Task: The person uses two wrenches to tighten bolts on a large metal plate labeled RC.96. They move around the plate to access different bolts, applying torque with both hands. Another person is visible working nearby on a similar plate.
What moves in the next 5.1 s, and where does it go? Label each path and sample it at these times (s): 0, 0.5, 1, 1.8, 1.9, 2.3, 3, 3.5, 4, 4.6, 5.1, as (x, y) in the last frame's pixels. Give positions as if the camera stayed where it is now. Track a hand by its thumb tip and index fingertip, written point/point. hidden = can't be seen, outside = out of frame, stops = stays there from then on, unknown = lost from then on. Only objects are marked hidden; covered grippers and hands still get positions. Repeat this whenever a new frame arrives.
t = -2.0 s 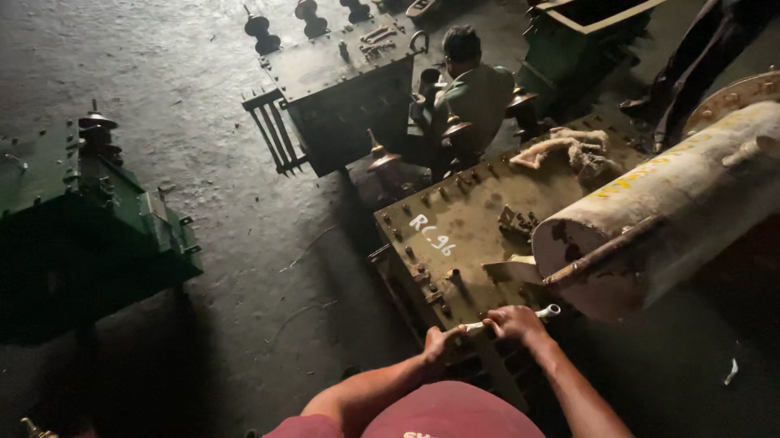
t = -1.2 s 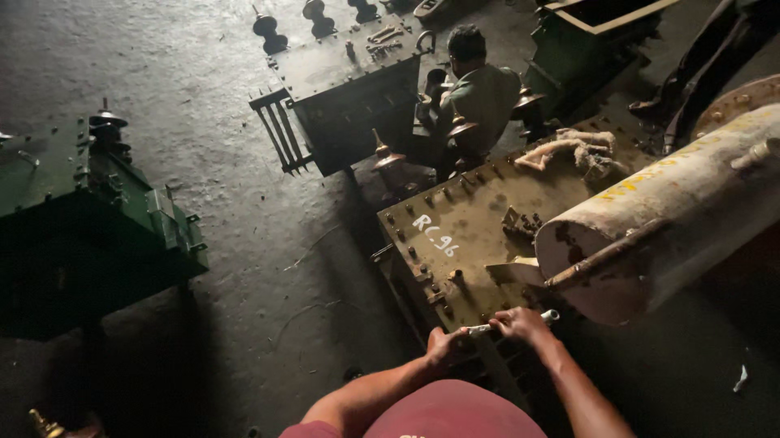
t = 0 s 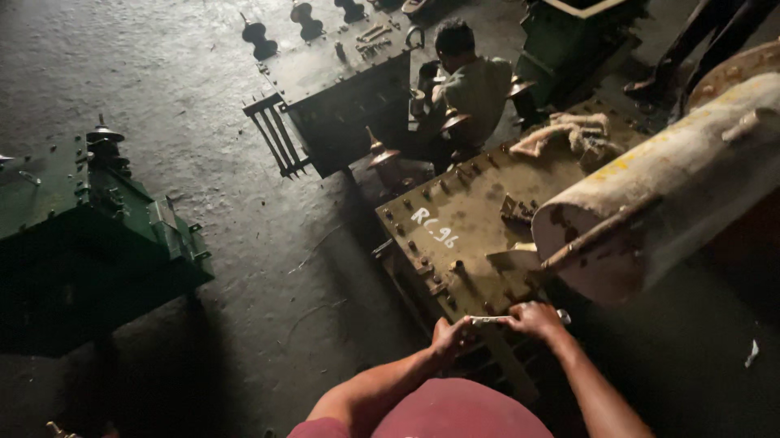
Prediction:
long silver ring wrench: (514, 319) (507, 352) (498, 296) (510, 307) (510, 306) (513, 309) (511, 348) (505, 304) (512, 304) (514, 343) (504, 298)
left hand: (471, 312)/(467, 325) (469, 319)/(453, 319) (469, 313)/(452, 314) (468, 307)/(452, 318) (468, 307)/(451, 318) (472, 305)/(451, 319) (470, 310)/(459, 321) (465, 308)/(451, 319) (471, 302)/(463, 316) (469, 312)/(456, 321) (468, 308)/(453, 317)
right hand: (493, 323)/(505, 318) (502, 345)/(506, 351) (477, 293)/(490, 288) (491, 308)/(498, 302) (494, 309)/(498, 303) (502, 308)/(515, 306) (510, 346)/(519, 358) (495, 301)/(499, 299) (502, 306)/(511, 305) (511, 342)/(525, 350) (494, 296)/(507, 285)

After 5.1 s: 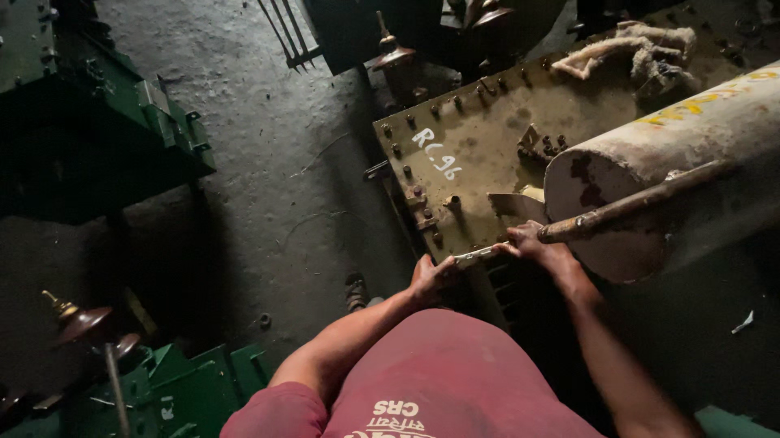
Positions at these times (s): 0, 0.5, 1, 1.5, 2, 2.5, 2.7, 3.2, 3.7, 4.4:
long silver ring wrench: (498, 248) (504, 241) (514, 276) (517, 284) (513, 277) (504, 296) (502, 302) (499, 316) (482, 304) (454, 271)
second silver wrench: hidden hidden hidden hidden hidden hidden hidden (434, 304) (358, 229) hidden
left hand: (458, 252)/(441, 258) (459, 242)/(439, 253) (468, 249)/(455, 260) (469, 255)/(450, 262) (471, 244)/(454, 258) (462, 263)/(453, 261) (449, 285)/(458, 267) (430, 283)/(439, 271) (365, 217)/(372, 213) (367, 173)/(376, 161)
right hand: (487, 244)/(505, 234) (489, 245)/(506, 229) (509, 277)/(527, 286) (518, 287)/(529, 294) (510, 272)/(524, 283) (501, 301)/(517, 311) (501, 303)/(513, 320) (492, 309)/(500, 313) (481, 291)/(486, 304) (449, 265)/(456, 271)

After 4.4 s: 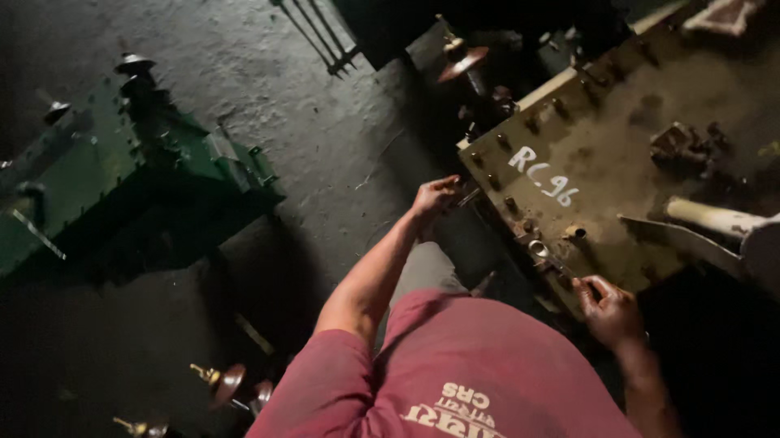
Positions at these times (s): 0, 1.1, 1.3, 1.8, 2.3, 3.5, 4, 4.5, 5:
long silver ring wrench: (583, 288) (518, 237) (512, 224) (499, 242) (483, 237) (501, 232) (538, 219) (485, 237) (541, 217)
left hand: (457, 189)/(463, 172) (486, 188)/(492, 194) (491, 192)/(493, 196) (494, 185)/(493, 190) (496, 185)/(495, 189) (495, 176)/(493, 184) (496, 180)/(495, 187) stops
right hand: (576, 283)/(583, 287) (509, 225)/(515, 235) (508, 219)/(514, 229) (500, 232)/(498, 248) (483, 222)/(475, 236) (500, 226)/(499, 239) (536, 217)/(541, 228) (484, 232)/(482, 243) (542, 212)/(549, 219)

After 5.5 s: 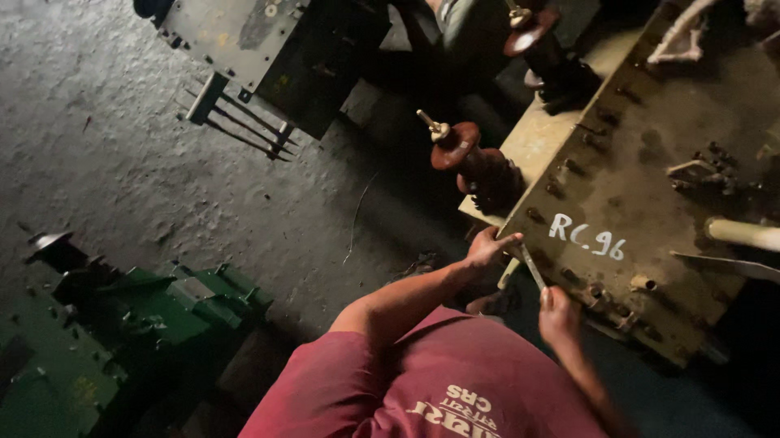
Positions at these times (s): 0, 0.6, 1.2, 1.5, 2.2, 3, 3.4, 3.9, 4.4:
long silver ring wrench: (545, 291) (570, 254) (536, 285) (562, 271) (558, 275) (567, 267) (571, 255) (538, 285) (570, 254)
right hand: (544, 286)/(545, 296) (568, 253)/(571, 253) (534, 287)/(536, 295) (556, 272)/(557, 273) (557, 270)/(562, 277) (567, 268)/(570, 269) (571, 258)/(573, 261) (539, 285)/(542, 295) (572, 256)/(570, 253)

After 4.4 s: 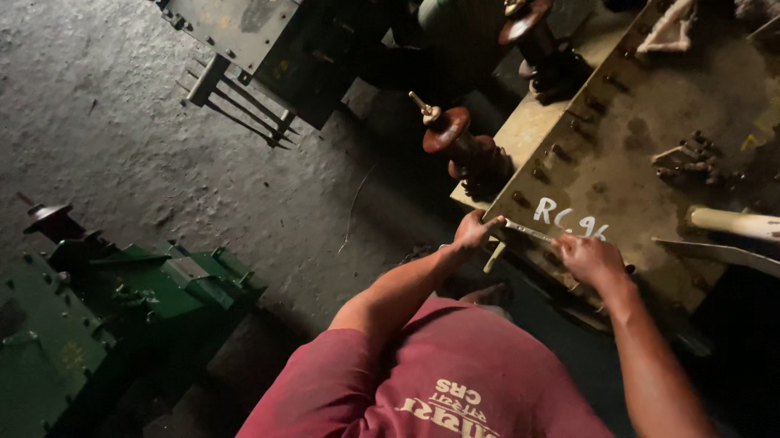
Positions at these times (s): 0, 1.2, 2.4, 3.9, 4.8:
long silver ring wrench: (557, 242) (528, 276) (544, 265) (557, 244) (537, 271)
right hand: (559, 244)/(557, 242) (526, 274)/(531, 284) (544, 265)/(542, 275) (557, 247)/(559, 246) (535, 267)/(538, 272)

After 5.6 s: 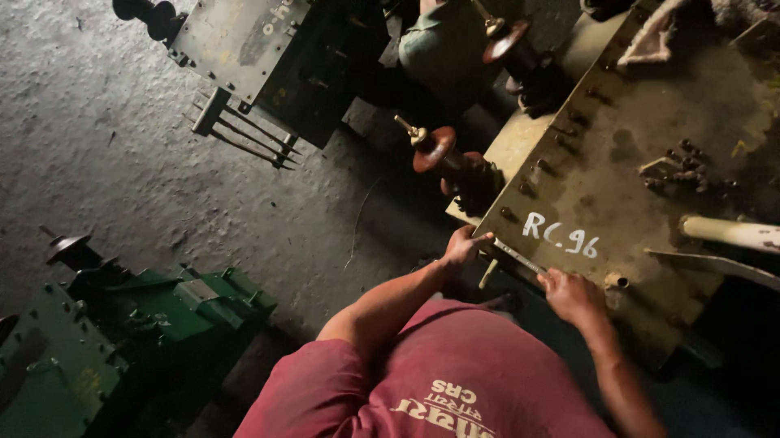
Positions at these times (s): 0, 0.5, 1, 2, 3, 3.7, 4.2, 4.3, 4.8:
long silver ring wrench: (544, 273) (535, 282) (536, 291) (552, 243) (545, 279) (552, 278) (543, 297) (544, 299) (547, 302)
left hand: (494, 232)/(491, 235) (499, 229)/(500, 232) (498, 239)/(495, 240) (495, 231)/(495, 234) (499, 232)/(498, 232) (506, 231)/(506, 236) (507, 237)/(501, 242) stops
right hand: (542, 276)/(550, 279) (535, 285)/(542, 290) (534, 292)/(539, 305) (558, 245)/(566, 244) (540, 282)/(553, 290) (550, 279)/(561, 289) (536, 294)/(547, 307) stops

